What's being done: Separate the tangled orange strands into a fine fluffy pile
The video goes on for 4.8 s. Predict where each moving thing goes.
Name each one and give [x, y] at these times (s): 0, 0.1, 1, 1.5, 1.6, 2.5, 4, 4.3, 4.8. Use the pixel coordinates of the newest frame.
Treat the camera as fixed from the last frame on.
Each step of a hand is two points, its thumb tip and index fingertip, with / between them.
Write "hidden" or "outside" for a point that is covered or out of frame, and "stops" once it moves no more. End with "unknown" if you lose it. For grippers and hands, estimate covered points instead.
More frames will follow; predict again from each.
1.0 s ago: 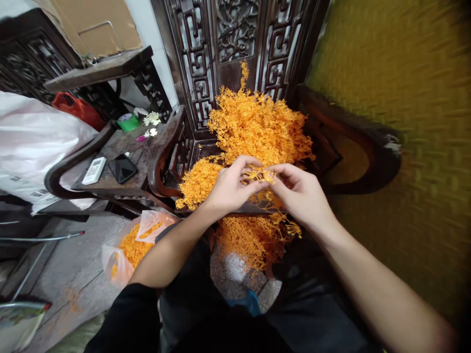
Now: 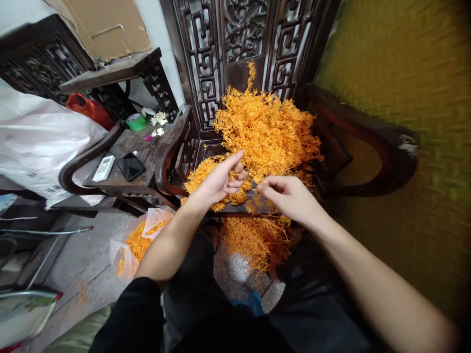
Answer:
orange branching sprig: [261, 199] [260, 196] [268, 191] [280, 189] [301, 182] [279, 186] [272, 201] [301, 197] [282, 178]
left hand: [248, 153]/[240, 173] [266, 168]/[253, 179] [270, 172]/[260, 176] [249, 157]/[240, 162] [225, 144]/[221, 152] [274, 184]/[264, 177] [275, 184]/[262, 187] [250, 171]/[234, 182] [275, 192]/[277, 168]
right hand: [256, 187]/[265, 198] [255, 188]/[267, 200] [267, 176]/[272, 173] [280, 161]/[288, 160] [293, 154]/[302, 155] [277, 171]/[280, 165] [273, 172]/[275, 162] [281, 174]/[295, 165] [299, 150]/[312, 145]

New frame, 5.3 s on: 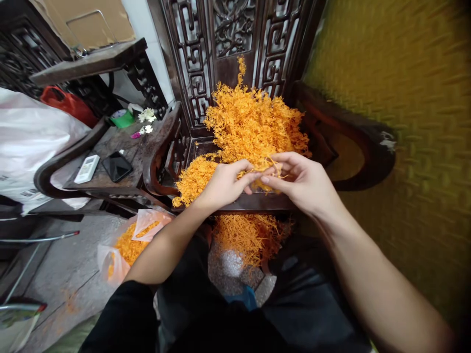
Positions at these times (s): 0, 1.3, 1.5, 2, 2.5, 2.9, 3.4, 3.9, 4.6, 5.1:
orange branching sprig: [265, 174] [279, 183] [273, 184] [271, 189] [273, 189] [274, 188] [262, 180] [249, 175] [242, 170] [228, 158]
left hand: [262, 173]/[254, 181] [232, 165]/[229, 162] [247, 162]/[246, 162] [232, 144]/[227, 163] [197, 148]/[197, 150] [213, 165]/[209, 156] [267, 180]/[260, 164] [250, 165]/[241, 164] [203, 142]/[199, 139] [209, 136]/[204, 136]
right hand: [259, 182]/[268, 161] [268, 174]/[274, 170] [261, 175]/[264, 176] [254, 185]/[262, 192] unknown

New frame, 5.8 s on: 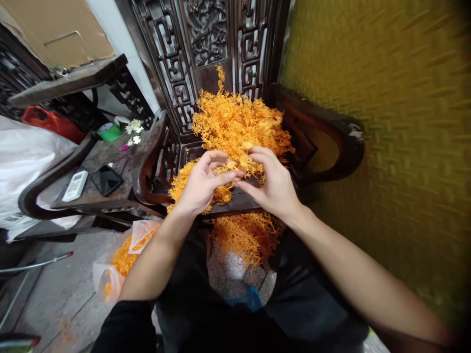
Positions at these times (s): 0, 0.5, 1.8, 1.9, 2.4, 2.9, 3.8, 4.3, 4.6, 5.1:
orange branching sprig: [244, 165] [251, 172] [235, 182] [234, 185] [238, 189] [268, 199] [265, 198] [247, 197] [263, 189] [256, 179]
left hand: [240, 175]/[228, 159] [249, 180]/[249, 160] [244, 159]/[238, 167] [242, 155]/[236, 176] [248, 163]/[244, 180] [219, 143]/[217, 165] [203, 140]/[200, 159] [248, 168]/[242, 175] [194, 140]/[203, 156] [255, 180]/[251, 176]
right hand: [236, 181]/[241, 161] [243, 182]/[253, 194] [233, 186]/[233, 181] [231, 189]/[230, 183] [234, 193]/[232, 189] [272, 173]/[276, 172] [266, 160]/[276, 166] [243, 173]/[248, 156] [258, 164]/[267, 150] [254, 166]/[255, 150]

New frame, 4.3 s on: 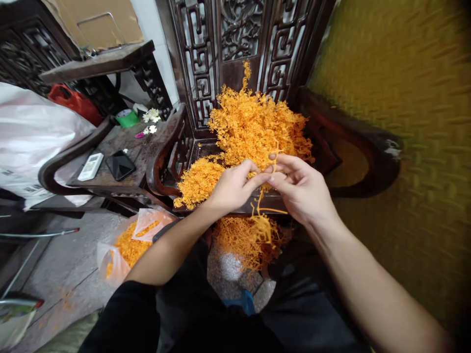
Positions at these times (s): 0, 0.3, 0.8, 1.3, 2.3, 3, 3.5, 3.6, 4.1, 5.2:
orange branching sprig: [263, 201] [282, 195] [276, 184] [271, 190] [304, 134] [271, 172] [273, 173] [266, 175] [270, 193] [264, 188]
left hand: [270, 172]/[261, 177] [219, 134]/[225, 152] [275, 185]/[269, 180] [269, 176]/[269, 177] [278, 181]/[267, 164] [248, 172]/[239, 181] [252, 171]/[244, 181] [255, 173]/[250, 179] [267, 187]/[261, 187] [249, 158]/[248, 165]
right hand: [264, 176]/[271, 159] [282, 168]/[294, 155] [279, 171]/[280, 153] [269, 178]/[264, 177] [334, 144]/[327, 146] [306, 181]/[299, 178] [267, 188]/[255, 183] [264, 191]/[255, 187] [264, 191]/[275, 193] [262, 192]/[260, 193]

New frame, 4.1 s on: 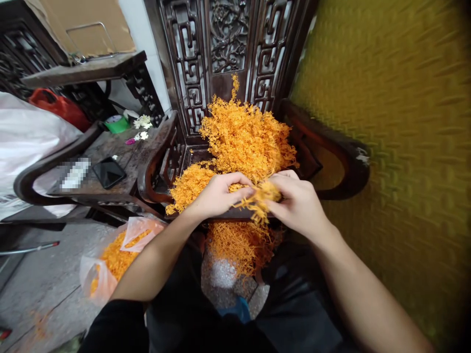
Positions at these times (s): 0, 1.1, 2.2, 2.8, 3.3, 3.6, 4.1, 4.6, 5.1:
orange branching sprig: [261, 198] [255, 194] [257, 185] [256, 194] [264, 195] [262, 199] [290, 179] [263, 211] [267, 205]
left hand: [257, 192]/[252, 192] [240, 165]/[240, 172] [237, 176]/[239, 176] [255, 179]/[241, 189] [252, 203]/[254, 204] [237, 180]/[235, 181] [233, 173]/[227, 190] [265, 185]/[258, 189] [240, 171]/[235, 169]
right hand: [255, 196]/[264, 198] [253, 198]/[252, 199] [272, 175]/[279, 161] [266, 177]/[267, 178] [276, 176]/[275, 166] [264, 188]/[262, 187] [278, 172]/[277, 164] [257, 197]/[254, 198] [261, 182]/[260, 170]

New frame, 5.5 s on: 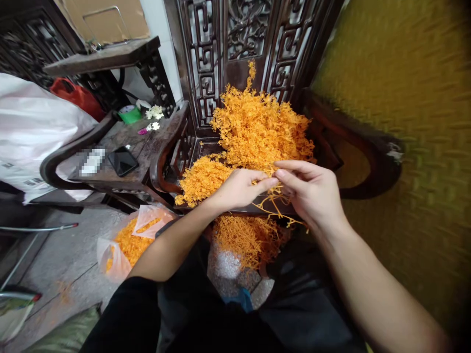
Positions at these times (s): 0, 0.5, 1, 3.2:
orange branching sprig: [277, 199] [286, 203] [328, 169] hidden
left hand: [283, 183]/[269, 195] [277, 175]/[281, 175] [227, 151]/[225, 159] unknown
right hand: [277, 169]/[279, 162] [280, 171]/[282, 163] [349, 152]/[366, 144] unknown

